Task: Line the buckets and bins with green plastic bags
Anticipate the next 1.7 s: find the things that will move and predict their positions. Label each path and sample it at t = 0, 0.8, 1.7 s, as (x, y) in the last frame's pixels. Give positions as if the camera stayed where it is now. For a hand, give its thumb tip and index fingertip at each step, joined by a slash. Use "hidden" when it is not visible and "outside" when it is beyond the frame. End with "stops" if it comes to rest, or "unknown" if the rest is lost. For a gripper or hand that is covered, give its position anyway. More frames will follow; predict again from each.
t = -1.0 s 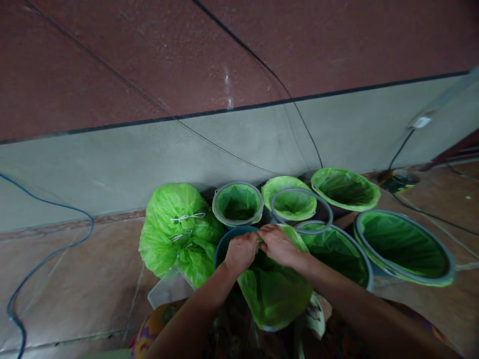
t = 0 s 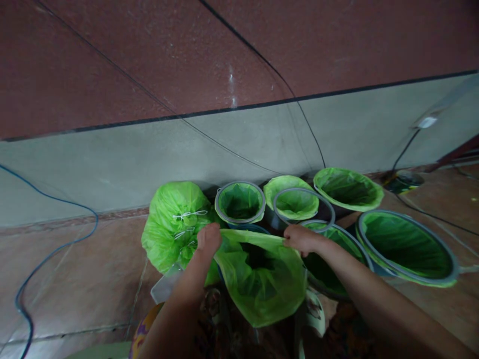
left hand: (215, 234)/(219, 233) (241, 234)/(240, 240) (236, 237)/(234, 248)
right hand: (284, 245)/(286, 249) (269, 228)/(267, 231) (271, 234)/(268, 240)

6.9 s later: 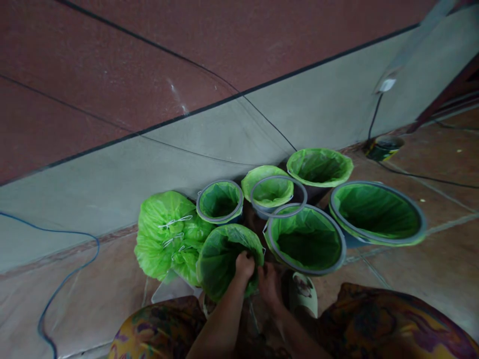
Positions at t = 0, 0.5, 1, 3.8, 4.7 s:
green plastic bag: (229, 261) (232, 262) (234, 262) (239, 263) (240, 266)

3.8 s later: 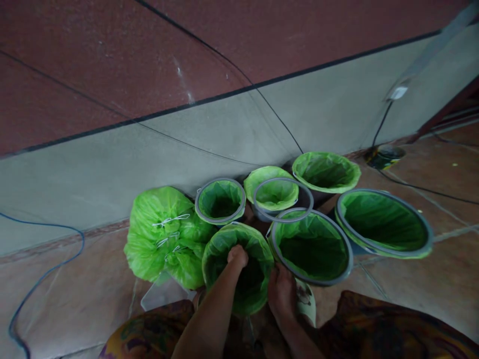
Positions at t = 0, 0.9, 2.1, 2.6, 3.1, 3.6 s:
left hand: (247, 254)/(246, 256) (241, 232)/(242, 232) (239, 250)/(241, 252) (228, 229)/(230, 225) (226, 238)/(226, 235) (224, 236)/(220, 227)
right hand: (276, 269)/(274, 265) (263, 241)/(261, 241) (255, 242)/(254, 239) (248, 231)/(246, 233) (250, 238)/(249, 239) (243, 232)/(243, 230)

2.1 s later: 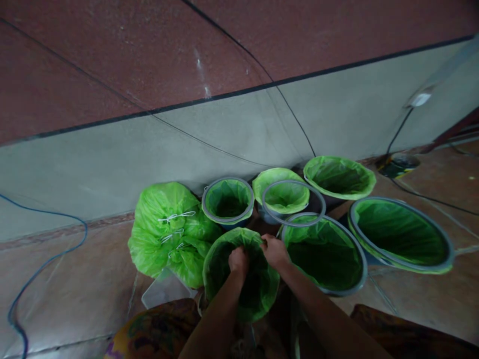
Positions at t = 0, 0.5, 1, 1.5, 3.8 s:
left hand: (245, 251)/(246, 254) (235, 229)/(237, 225) (232, 238)/(232, 235) (231, 236)/(227, 226) (197, 279)/(192, 277)
right hand: (263, 243)/(261, 241) (256, 232)/(253, 233) (257, 240)/(256, 240) (251, 233)/(251, 231) unknown

